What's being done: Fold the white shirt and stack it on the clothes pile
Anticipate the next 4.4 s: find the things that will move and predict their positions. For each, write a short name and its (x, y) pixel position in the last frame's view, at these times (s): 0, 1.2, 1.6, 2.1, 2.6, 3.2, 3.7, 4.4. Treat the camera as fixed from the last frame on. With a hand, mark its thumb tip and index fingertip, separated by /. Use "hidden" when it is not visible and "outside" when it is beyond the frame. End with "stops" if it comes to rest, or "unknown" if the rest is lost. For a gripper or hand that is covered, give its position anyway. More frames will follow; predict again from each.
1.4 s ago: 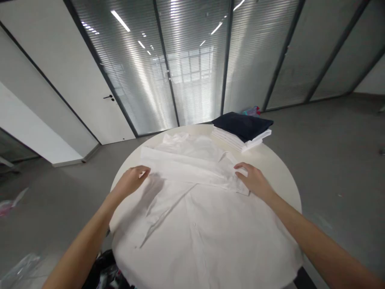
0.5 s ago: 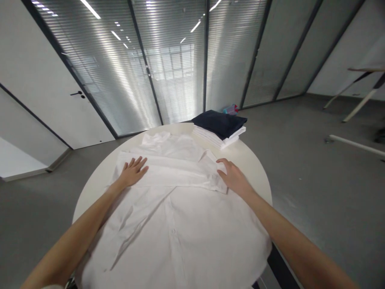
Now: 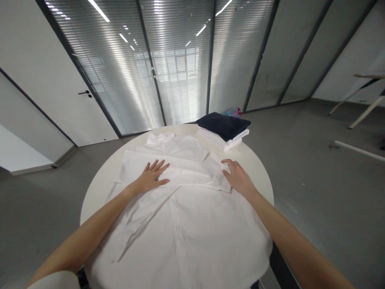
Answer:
white shirt: (180, 205) (183, 206) (182, 207) (183, 206) (179, 207) (181, 202) (181, 192) (181, 193)
left hand: (168, 179)/(168, 164) (160, 156)/(159, 150) (153, 158)/(152, 153) (154, 157)/(152, 152) (134, 194)/(137, 180) (144, 142)/(144, 142) (165, 136)/(166, 136) (167, 147)/(166, 148)
right hand: (225, 170)/(221, 163) (223, 171)/(220, 167) (221, 167)/(221, 162) (194, 181)/(194, 167) (199, 182)/(202, 167) (200, 178)/(201, 166) (201, 178)/(201, 167) (200, 178)/(199, 169)

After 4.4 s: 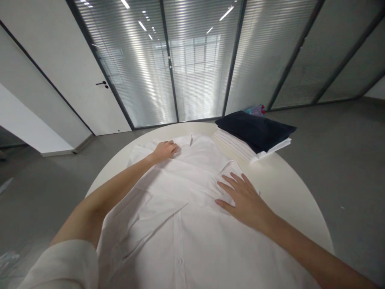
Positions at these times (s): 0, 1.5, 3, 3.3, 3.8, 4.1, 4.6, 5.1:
white shirt: (189, 210) (181, 201) (163, 215) (158, 217) (156, 219) (152, 217) (151, 217) (153, 229)
left hand: (177, 148)/(176, 150) outside outside outside outside outside outside (176, 180)/(182, 171)
right hand: (216, 198)/(215, 184) (211, 151)/(209, 147) (192, 135)/(194, 132) (177, 145)/(178, 139) (178, 143)/(180, 141) (177, 142)/(179, 142) (170, 147)/(171, 146) (198, 189)/(182, 231)

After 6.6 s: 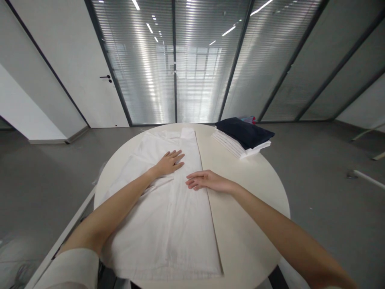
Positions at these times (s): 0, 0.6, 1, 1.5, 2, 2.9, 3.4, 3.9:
right hand: (193, 180)/(186, 179) (198, 166)/(192, 164) (201, 162)/(191, 168) (205, 158)/(194, 161) (201, 163)/(193, 168) (204, 184)/(190, 169) (202, 186)/(190, 180) (204, 188)/(192, 184)

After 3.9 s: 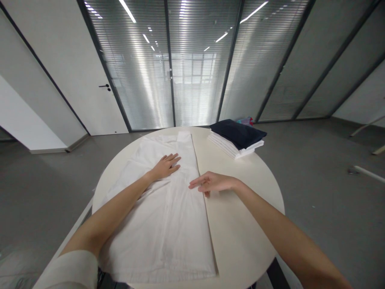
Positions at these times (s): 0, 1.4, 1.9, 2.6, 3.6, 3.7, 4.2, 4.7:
right hand: (198, 188)/(188, 185) (198, 191)/(192, 193) (198, 191)/(191, 191) stops

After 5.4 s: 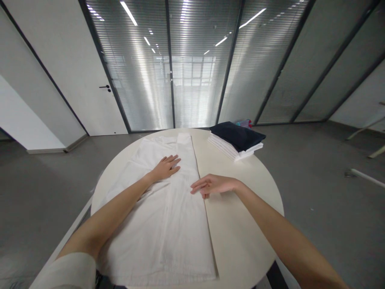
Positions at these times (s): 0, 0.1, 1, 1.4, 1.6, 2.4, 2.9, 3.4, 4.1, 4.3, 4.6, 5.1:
right hand: (201, 193)/(189, 189) (200, 193)/(189, 189) (201, 192)/(189, 188) (200, 193)/(189, 188) (200, 193)/(189, 187) (201, 193)/(189, 188) (200, 193)/(189, 187) (201, 192)/(189, 187) (199, 188)/(191, 186) stops

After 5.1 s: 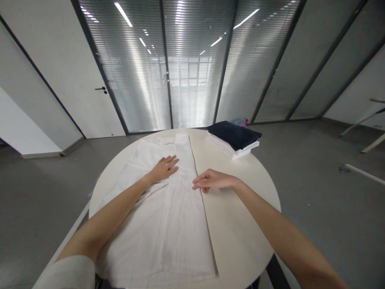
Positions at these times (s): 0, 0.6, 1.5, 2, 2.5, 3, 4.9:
white shirt: (162, 203) (162, 203) (151, 204) (155, 208) (159, 203) (169, 196) (175, 191)
left hand: (177, 168)/(178, 160) (177, 163)/(179, 155) outside/(220, 262) (79, 218)/(66, 209) (90, 259)/(98, 251) (120, 206)/(127, 204) (169, 141)/(169, 141)
right hand: (197, 185)/(191, 185) (197, 182)/(191, 183) (182, 147)/(183, 144) (173, 184)/(171, 176) (178, 175)/(174, 172) (116, 216)/(129, 206) unknown

